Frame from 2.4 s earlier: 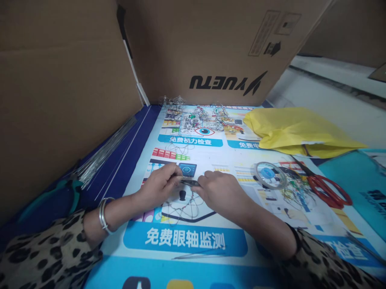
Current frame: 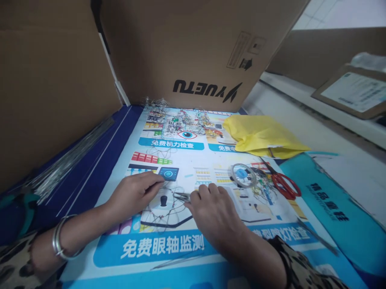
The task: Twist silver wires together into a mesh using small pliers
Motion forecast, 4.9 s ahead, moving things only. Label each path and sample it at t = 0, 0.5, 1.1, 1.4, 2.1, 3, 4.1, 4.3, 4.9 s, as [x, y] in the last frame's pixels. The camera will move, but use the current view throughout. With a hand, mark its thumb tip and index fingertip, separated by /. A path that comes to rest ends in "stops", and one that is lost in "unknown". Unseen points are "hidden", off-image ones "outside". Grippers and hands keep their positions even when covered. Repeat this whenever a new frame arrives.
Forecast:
small needle-nose pliers: [186, 197] [192, 201] [190, 194] [184, 190] [181, 190] [181, 209] [180, 197] stops
round silver wire mesh: [165, 206] [164, 207] [164, 208] [165, 208] [164, 208] [162, 210] [163, 213] stops
left hand: [160, 185]/[164, 183] [159, 184]/[163, 185] [164, 188]/[166, 189] [165, 189]/[167, 190] [166, 190]/[169, 190] [162, 189]/[163, 193] stops
right hand: [190, 202]/[195, 202] [193, 206]/[198, 205] [193, 197]/[198, 198] [186, 195]/[192, 194] [183, 194]/[189, 192] [185, 213]/[191, 212] [183, 202]/[191, 203] stops

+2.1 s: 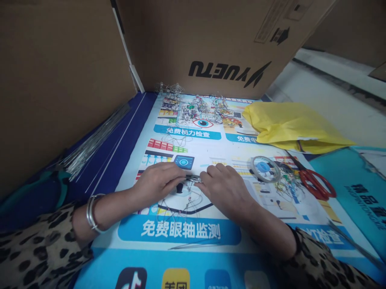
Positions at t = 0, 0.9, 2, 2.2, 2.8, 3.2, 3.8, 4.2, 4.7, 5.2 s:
small needle-nose pliers: [197, 179] [197, 198] [196, 186] [196, 186] [194, 186] [196, 187] [200, 193] [196, 194] [198, 195] [198, 196]
left hand: [183, 178]/[185, 179] [178, 177]/[179, 181] [177, 179]/[180, 181] [177, 180]/[180, 181] [177, 179]/[179, 181] [178, 178]/[179, 181] [175, 179]/[178, 182] [176, 180]/[179, 182] [177, 183]/[179, 184] [174, 184]/[179, 187]
right hand: [199, 183]/[205, 182] [202, 202]/[207, 202] [199, 191]/[207, 193] [199, 191]/[206, 192] [198, 191]/[205, 191] [197, 191]/[205, 191] [203, 198]/[211, 200] [201, 198]/[206, 201] [202, 199]/[209, 202] [205, 199]/[209, 204]

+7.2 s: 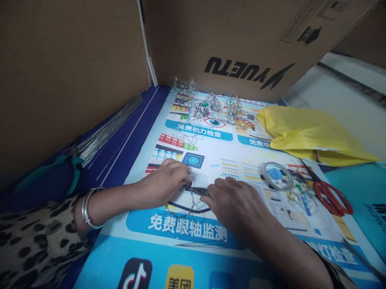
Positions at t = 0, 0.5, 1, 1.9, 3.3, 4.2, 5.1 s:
small needle-nose pliers: [203, 192] [203, 193] [204, 192] [204, 178] [201, 179] [199, 179] [198, 177]
left hand: [183, 181]/[189, 186] [182, 180]/[185, 186] [185, 179]/[189, 185] [186, 166]/[186, 170] [185, 168]/[187, 171] [185, 166]/[185, 173] [185, 164]/[183, 170]
right hand: [206, 197]/[214, 200] [207, 199]/[213, 201] [208, 197]/[215, 200] [206, 182]/[213, 182] [202, 183]/[209, 184] [200, 184]/[208, 184] [199, 181]/[207, 182]

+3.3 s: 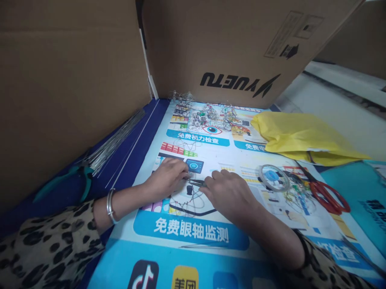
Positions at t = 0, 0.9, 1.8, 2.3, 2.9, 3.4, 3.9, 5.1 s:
left hand: [186, 173]/[188, 176] [186, 171]/[186, 178] [185, 169]/[184, 176] [185, 169]/[184, 176] [187, 170]/[188, 178] [187, 171]/[187, 179] [189, 178]/[189, 181] [181, 169]/[180, 173]

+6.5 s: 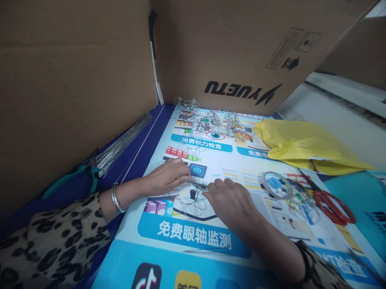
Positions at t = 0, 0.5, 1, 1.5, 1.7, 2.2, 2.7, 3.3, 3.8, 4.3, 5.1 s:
right hand: [207, 192]/[213, 193] [199, 186]/[206, 186] [201, 189]/[208, 188] [205, 192]/[212, 192] [205, 191]/[212, 192] [205, 190]/[212, 192] [205, 191]/[213, 193] [206, 192]/[213, 193] [207, 192]/[213, 194] [208, 192]/[216, 193] [214, 192]/[210, 194]

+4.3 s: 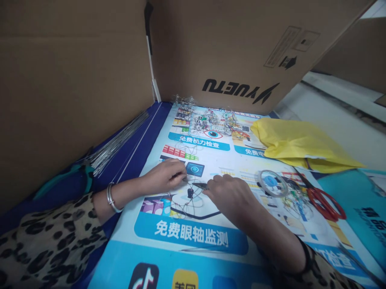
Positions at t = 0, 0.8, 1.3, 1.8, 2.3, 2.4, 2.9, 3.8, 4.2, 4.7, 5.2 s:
small needle-nose pliers: [203, 186] [195, 186] [196, 188] [198, 187] [201, 187] [204, 188] [208, 186] [207, 186] [208, 187] stops
left hand: [181, 175]/[185, 180] [181, 178]/[180, 181] [181, 179]/[179, 182] [184, 180]/[181, 183] [184, 179]/[184, 183] [186, 178]/[188, 182] [194, 175]/[194, 180] [192, 174]/[190, 180] [191, 179]/[189, 185] [191, 177]/[190, 181] [190, 180]/[191, 181]
right hand: [205, 190]/[213, 191] [211, 190]/[207, 193] [210, 192]/[209, 196] [204, 194]/[208, 196] [204, 194]/[210, 196] [206, 194]/[212, 195] [209, 193]/[216, 194] stops

